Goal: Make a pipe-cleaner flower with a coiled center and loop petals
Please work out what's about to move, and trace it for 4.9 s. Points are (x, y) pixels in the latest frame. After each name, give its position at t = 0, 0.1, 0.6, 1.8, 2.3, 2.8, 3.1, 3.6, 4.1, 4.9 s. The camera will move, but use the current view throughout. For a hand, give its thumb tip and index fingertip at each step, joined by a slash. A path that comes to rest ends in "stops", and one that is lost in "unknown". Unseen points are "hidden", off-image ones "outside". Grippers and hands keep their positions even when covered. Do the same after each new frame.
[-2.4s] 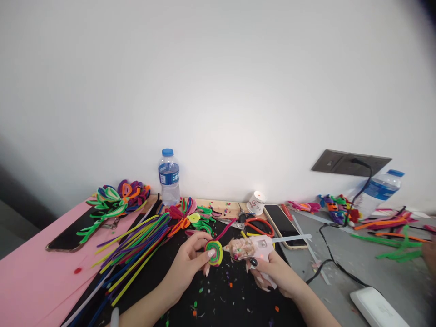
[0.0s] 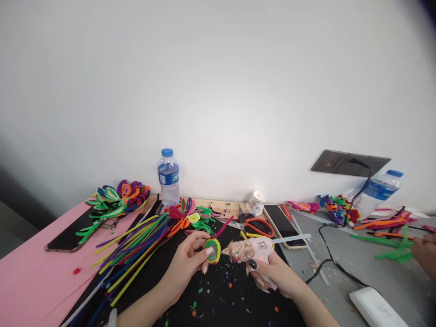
left hand: (214, 246)/(210, 240) (214, 247)/(211, 241) (215, 249)/(213, 242) (214, 245)/(210, 238) (214, 245)/(211, 239) (216, 251)/(214, 244) stops
right hand: (250, 261)/(251, 266) (251, 260)/(252, 266) (250, 260)/(252, 267) (248, 264)/(250, 269) (249, 256)/(252, 263) (249, 255)/(252, 263) (248, 255)/(252, 264) (248, 256)/(251, 263) (248, 255)/(251, 262) (249, 251)/(253, 260)

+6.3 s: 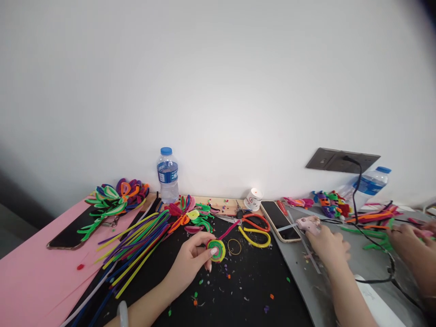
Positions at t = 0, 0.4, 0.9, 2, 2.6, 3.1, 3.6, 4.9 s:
left hand: (216, 247)/(216, 241) (221, 256)/(222, 251) (220, 256)/(221, 250) (216, 241)/(214, 236) (216, 241)/(214, 234) (215, 242)/(212, 234) (217, 244)/(216, 236) (223, 253)/(219, 239)

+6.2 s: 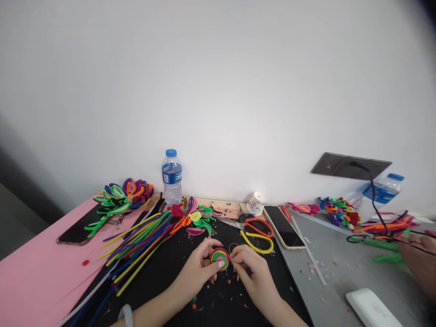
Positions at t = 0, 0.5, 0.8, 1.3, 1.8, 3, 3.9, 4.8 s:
coiled multicolor pipe-cleaner flower center: (219, 259) (221, 259) (221, 261) (222, 262) (221, 262) (222, 262) (226, 274) (221, 262)
left hand: (225, 261)/(223, 247) (223, 259)/(223, 247) (224, 261)/(225, 250) (224, 261)/(225, 252) (224, 261)/(224, 253) (225, 261)/(224, 255) (231, 274)/(229, 267) (224, 261)/(222, 252)
right hand: (236, 261)/(234, 270) (236, 261)/(235, 271) (236, 261)/(235, 270) (236, 262)/(236, 270) (236, 261)/(236, 270) (238, 258)/(237, 264) (240, 255)/(243, 259) (275, 243)/(269, 231)

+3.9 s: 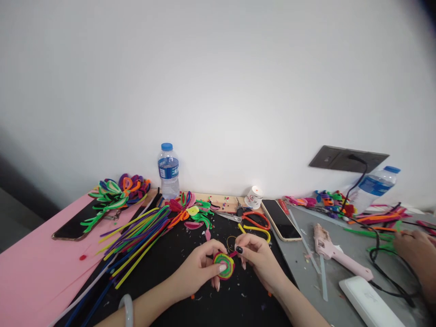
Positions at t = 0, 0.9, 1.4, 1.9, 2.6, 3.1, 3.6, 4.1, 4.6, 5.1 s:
coiled multicolor pipe-cleaner flower center: (223, 265) (218, 254) (215, 249) (214, 248) (217, 253) (217, 254) (218, 254) (216, 251) (217, 254) (218, 256)
pink hot glue gun: (332, 251) (332, 251) hidden hidden (253, 240) stops
left hand: (229, 265)/(226, 258) (222, 253)/(220, 244) (218, 248)/(216, 240) (217, 245)/(215, 238) (220, 251)/(218, 243) (220, 252)/(218, 243) (221, 253)/(218, 244) (219, 251)/(217, 242) (220, 252)/(217, 242) (221, 255)/(219, 245)
right hand: (237, 247)/(240, 251) (272, 235)/(266, 224) unknown

